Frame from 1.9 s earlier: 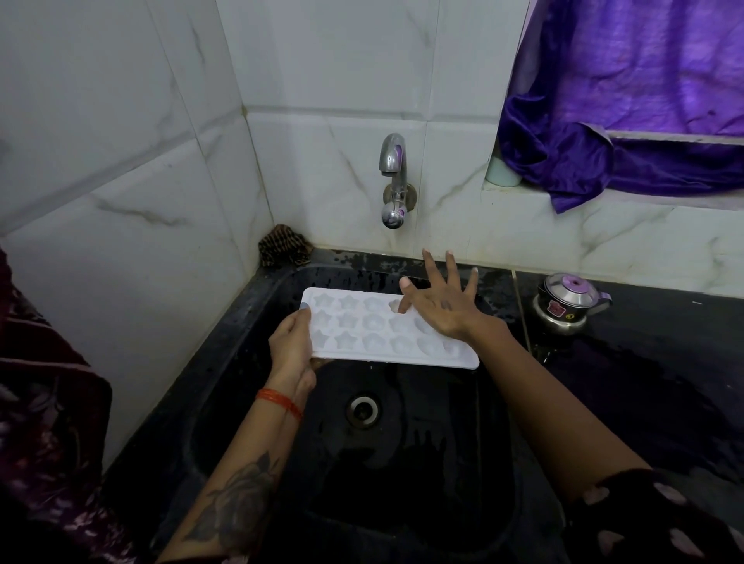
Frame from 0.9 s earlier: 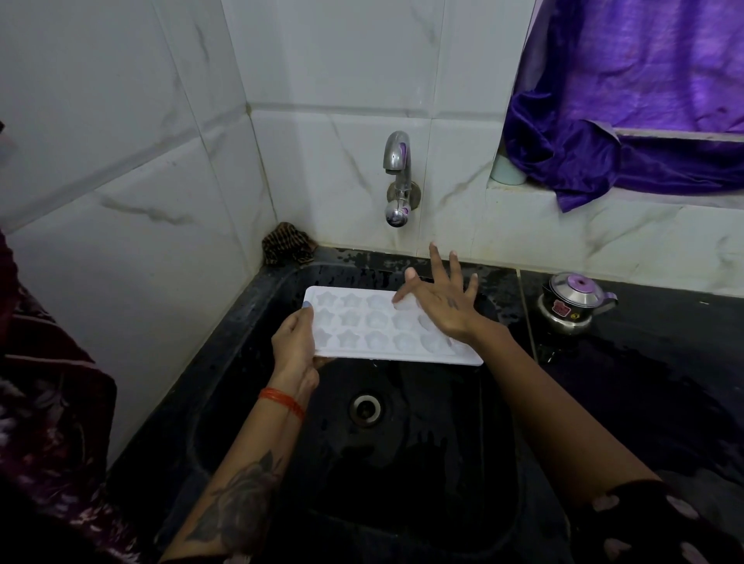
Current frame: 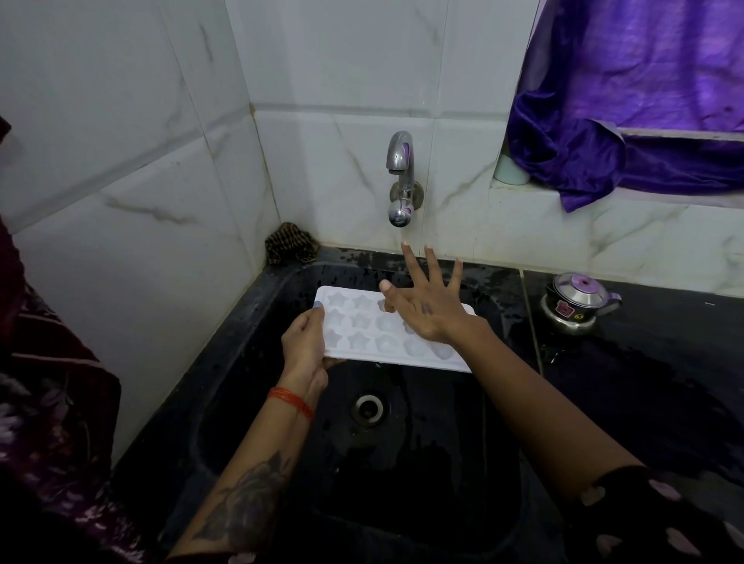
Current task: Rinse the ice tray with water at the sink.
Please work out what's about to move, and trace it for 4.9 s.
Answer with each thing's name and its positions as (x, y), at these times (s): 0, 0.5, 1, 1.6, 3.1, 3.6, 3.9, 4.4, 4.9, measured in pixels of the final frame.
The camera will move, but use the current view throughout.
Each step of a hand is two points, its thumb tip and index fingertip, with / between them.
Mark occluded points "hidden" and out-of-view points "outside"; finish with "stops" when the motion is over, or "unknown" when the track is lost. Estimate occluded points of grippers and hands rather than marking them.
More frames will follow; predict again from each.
right hand: (381, 282)/(376, 308) (395, 264)/(377, 310) (399, 265)/(373, 303) (378, 269)/(360, 290) (360, 289)/(354, 306) (365, 276)/(355, 308) (353, 282)/(346, 286) (343, 267)/(340, 308) (345, 272)/(334, 301)

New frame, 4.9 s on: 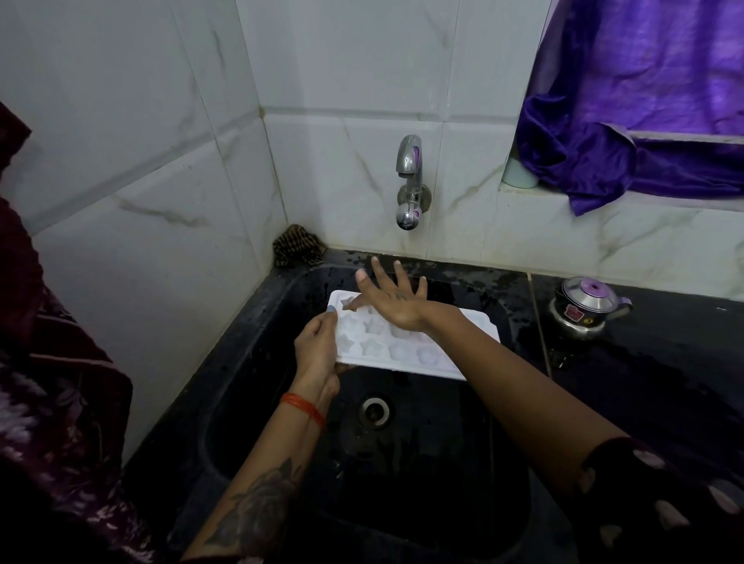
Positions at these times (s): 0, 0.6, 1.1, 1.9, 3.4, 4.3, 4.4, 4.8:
white ice cube tray: (413, 335) (412, 335) (397, 330) (389, 320) stops
left hand: (334, 307)/(342, 309) (332, 310)/(340, 308) (318, 309)/(325, 312) (310, 301)/(317, 306) stops
right hand: (354, 275)/(342, 304) (345, 295)/(338, 299) (405, 286)/(394, 275) (452, 319)/(443, 318) (447, 317)/(447, 322) (445, 319)/(437, 314) (447, 318)/(437, 316) (448, 318)/(446, 318)

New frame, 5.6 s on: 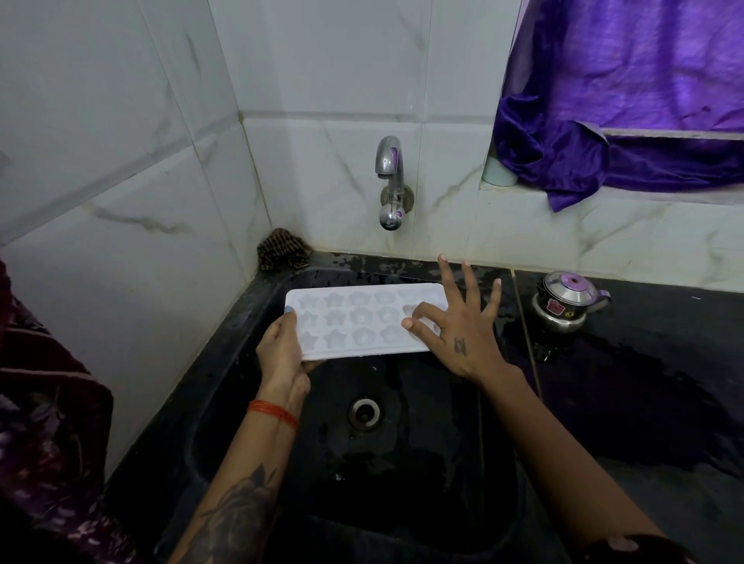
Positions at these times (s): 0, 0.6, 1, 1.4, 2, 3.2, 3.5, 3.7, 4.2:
right hand: (404, 316)/(410, 321) (402, 321)/(408, 320) (401, 324)/(402, 311) (406, 321)/(411, 319) (383, 322)/(381, 319) (383, 327)/(383, 316) (383, 328)/(385, 324) (385, 329)/(391, 325) (386, 331)/(389, 329)

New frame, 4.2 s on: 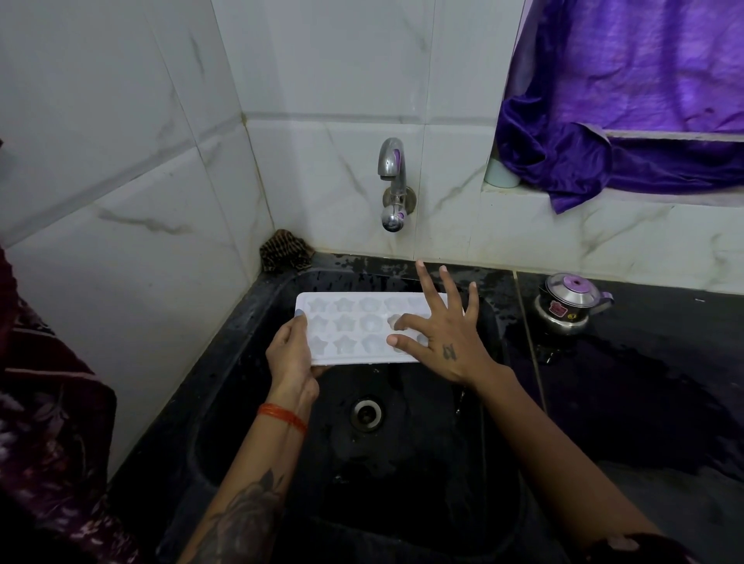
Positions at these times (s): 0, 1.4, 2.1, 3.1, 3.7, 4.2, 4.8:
white ice cube tray: (386, 327) (394, 328) (395, 329) (404, 329) stops
left hand: (306, 310)/(313, 314) (313, 311)/(319, 313) (314, 312)/(321, 314) (320, 308)/(330, 310) stops
right hand: (388, 332)/(391, 330) (364, 342)/(365, 326) (367, 343)/(369, 329) (348, 341)/(355, 327) (347, 345)/(356, 331) (347, 346)/(357, 330) (323, 356)/(320, 327)

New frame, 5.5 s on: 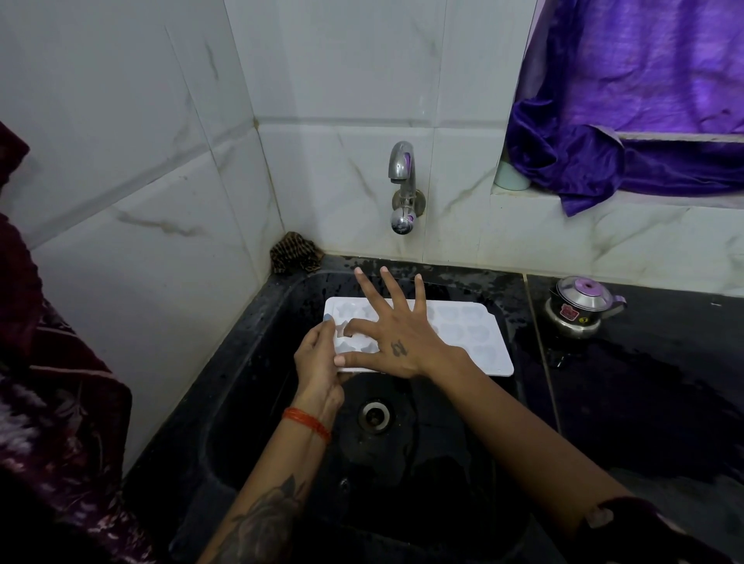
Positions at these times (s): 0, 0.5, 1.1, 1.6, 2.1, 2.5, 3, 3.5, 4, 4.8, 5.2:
white ice cube tray: (416, 336) (414, 336) (383, 323) (377, 321) (377, 321) (378, 322) (377, 321) (376, 320) (380, 322) stops
left hand: (331, 314)/(338, 316) (329, 315)/(339, 319) (304, 309)/(313, 312) stops
right hand: (332, 361)/(334, 330) (335, 358)/(334, 333) (430, 344)/(445, 332) (427, 342)/(440, 340) (430, 342)/(435, 333) (431, 340)/(446, 334) (430, 341)/(442, 339) (430, 340)/(434, 331) (433, 343)/(442, 332) (429, 338)/(441, 320) (421, 343)/(413, 337)

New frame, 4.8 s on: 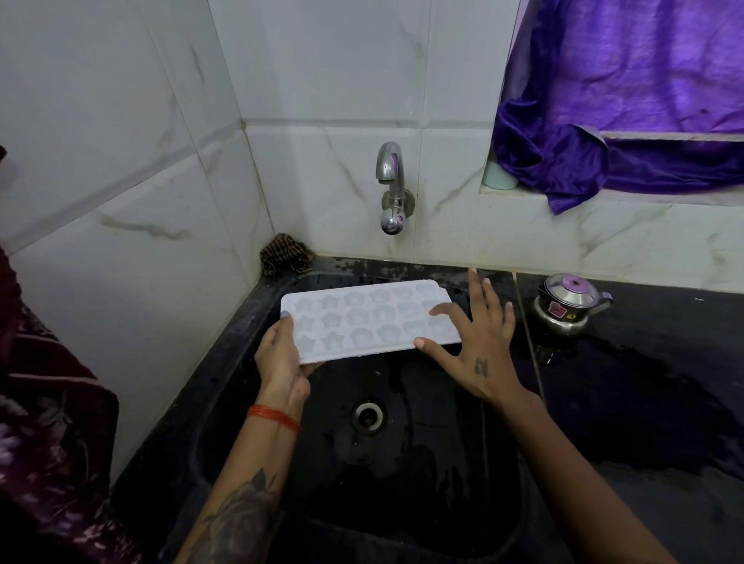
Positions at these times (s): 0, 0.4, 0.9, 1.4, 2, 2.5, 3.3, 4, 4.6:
white ice cube tray: (371, 321) (373, 324) (373, 324) (375, 326) (376, 326) (374, 325) (378, 332) stops
right hand: (418, 337)/(431, 319) (410, 343)/(403, 336) (410, 344)/(410, 337) (409, 347)/(417, 346) (410, 348)/(417, 347) (407, 344)/(409, 337) (394, 353)/(394, 356) stops

